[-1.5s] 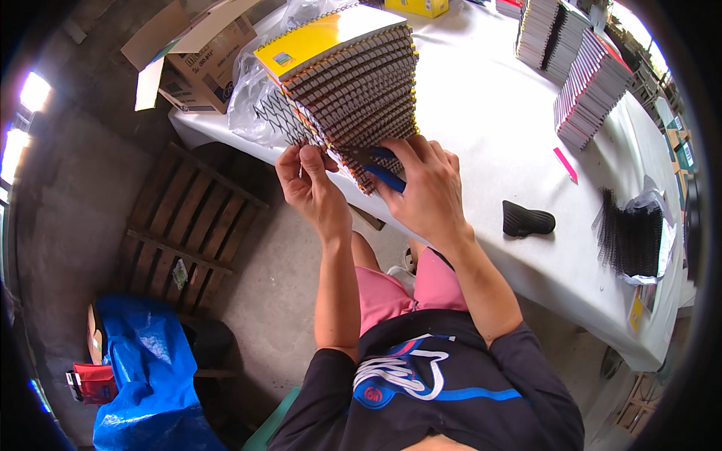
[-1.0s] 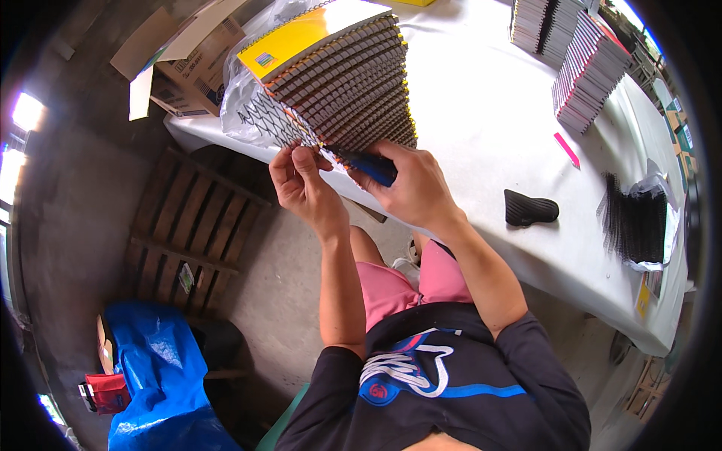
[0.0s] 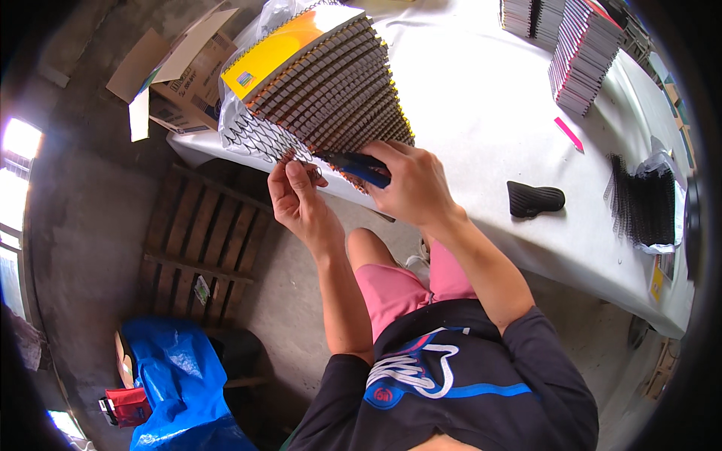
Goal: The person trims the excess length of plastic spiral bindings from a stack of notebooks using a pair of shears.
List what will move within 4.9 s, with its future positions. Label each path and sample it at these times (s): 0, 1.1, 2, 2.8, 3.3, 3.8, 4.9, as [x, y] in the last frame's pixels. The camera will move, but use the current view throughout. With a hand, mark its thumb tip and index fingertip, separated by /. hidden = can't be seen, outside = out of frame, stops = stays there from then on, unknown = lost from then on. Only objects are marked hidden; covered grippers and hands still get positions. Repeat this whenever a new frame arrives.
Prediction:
blue-handled shears: [353, 165] [353, 149] [343, 153] [343, 144] [343, 151] [333, 143] [342, 134]
bunch of black spiral offcuts: [305, 170] [302, 177] [277, 167] [279, 169] [291, 165] [281, 156] [274, 149]
left hand: [288, 166]/[294, 153] [277, 177]/[283, 165] [280, 150]/[282, 140] [287, 150]/[287, 141] [269, 166]/[286, 149] [259, 156]/[273, 135] [258, 161]/[264, 142]
right hand: [361, 180]/[365, 155] [361, 164]/[365, 128] [345, 170]/[351, 146] [352, 160]/[359, 126] [353, 165]/[355, 131] [344, 161]/[350, 123] [351, 144]/[360, 120]

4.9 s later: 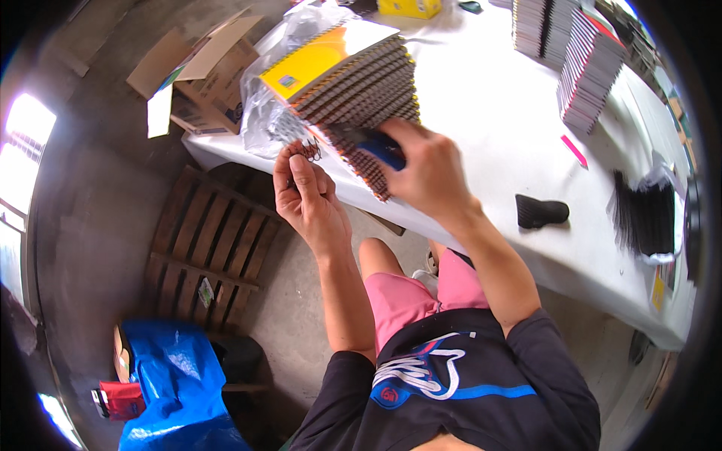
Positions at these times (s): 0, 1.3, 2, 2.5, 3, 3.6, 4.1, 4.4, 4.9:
blue-handled shears: [370, 142] [477, 235] [484, 227] [503, 232] [505, 240] [475, 240] [399, 155] [373, 142] [364, 147]
left hand: [291, 161]/[297, 143] [241, 101]/[244, 92] [322, 394]/outside [361, 412]/[560, 447] outside outside [307, 133]/[247, 120] [302, 134]/[240, 126] [300, 138]/[281, 124]
right hand: [378, 153]/[388, 130] [477, 236]/[478, 220] [469, 223]/[473, 209] [498, 234]/[503, 216] [493, 244]/[499, 225] [461, 247]/[465, 226] [400, 173]/[402, 130] [377, 156]/[381, 117] [369, 158]/[374, 123]

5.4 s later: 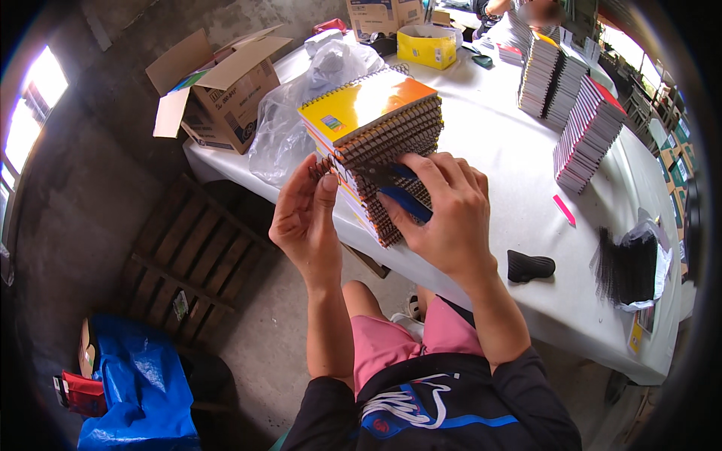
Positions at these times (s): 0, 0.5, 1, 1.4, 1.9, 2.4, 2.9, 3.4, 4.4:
blue-handled shears: [395, 187] [383, 189] [394, 178] [383, 181] [456, 252] [454, 280] [451, 237] [395, 181] [390, 201]
bunch of black spiral offcuts: [322, 168] [317, 169] [319, 173] [320, 175] [229, 150] hidden hidden hidden hidden
left hand: [326, 178]/[309, 160] [328, 180]/[295, 153] [331, 184]/[297, 153] [331, 184]/[315, 161] [238, 153]/[228, 145] [310, 126]/[310, 125] [300, 130]/[331, 107] [308, 129]/[344, 108] [305, 127]/[343, 114]
right hand: [390, 199]/[407, 162] [379, 200]/[394, 168] [388, 190]/[406, 151] [378, 194]/[394, 159] [448, 259]/[457, 237] [450, 287]/[458, 263] [438, 261]/[436, 240] [383, 192]/[385, 159] [375, 207]/[380, 165]

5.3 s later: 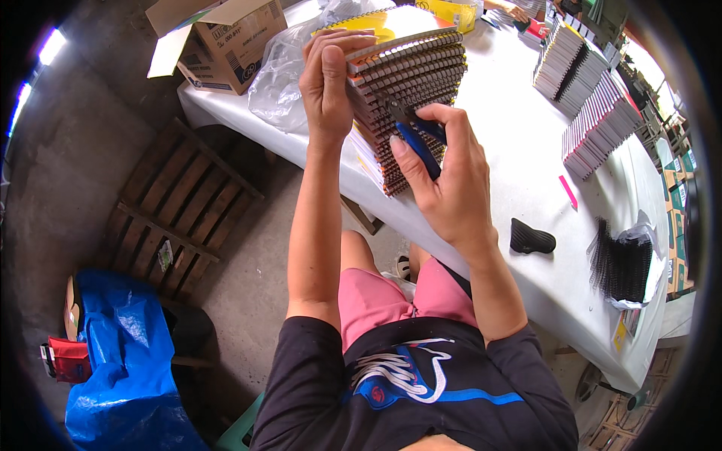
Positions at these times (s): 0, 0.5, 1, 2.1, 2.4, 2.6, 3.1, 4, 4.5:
blue-handled shears: [415, 133] [401, 154] [403, 141] [405, 144] [402, 151] [398, 146] [400, 159] [401, 161] [403, 168]
left hand: [334, 48]/[370, 43] [336, 53]/[368, 44] [330, 50]/[363, 39] [321, 50]/[359, 37] [317, 49]/[356, 36] [316, 50]/[354, 35] [318, 49]/[349, 33] stops
right hand: [399, 142]/[423, 115] [412, 136]/[402, 147] [392, 149]/[410, 127] [402, 153]/[408, 145] [392, 158]/[410, 135] [396, 153]/[398, 146] [390, 163]/[410, 139] [386, 166]/[397, 155] [393, 174]/[410, 153]

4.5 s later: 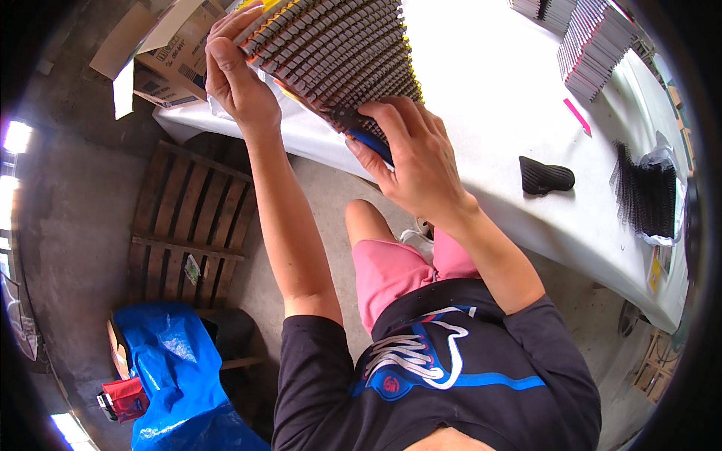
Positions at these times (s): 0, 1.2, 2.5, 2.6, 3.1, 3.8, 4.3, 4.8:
blue-handled shears: [365, 133] [372, 154] [368, 158] [360, 140] [370, 149] [371, 151] [384, 154] [376, 164]
left hand: [212, 49]/[248, 14] [200, 53]/[241, 16] [201, 53]/[238, 13] [201, 53]/[239, 13] [193, 55]/[232, 14] stops
right hand: [356, 143]/[369, 114] [362, 142]/[364, 136] [358, 157]/[361, 144] [366, 151]/[365, 138] [363, 160]/[371, 139] [367, 164]/[375, 138] [374, 166]/[385, 141] [375, 153]/[372, 162]

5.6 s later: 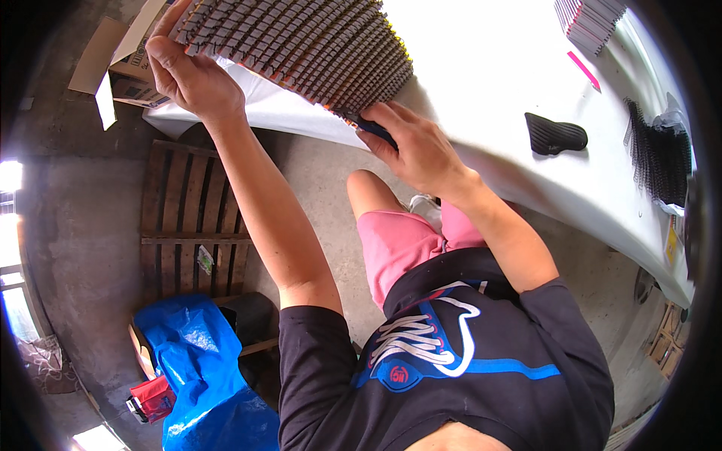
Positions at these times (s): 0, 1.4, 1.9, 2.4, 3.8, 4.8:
blue-handled shears: [370, 126] [370, 133] [379, 137] [380, 132] [386, 133] [381, 137]
right hand: [364, 136]/[367, 118] [362, 142]/[366, 133] [372, 149]/[379, 120] [375, 140]/[377, 113] [384, 142]/[386, 116] [380, 145]/[382, 119]

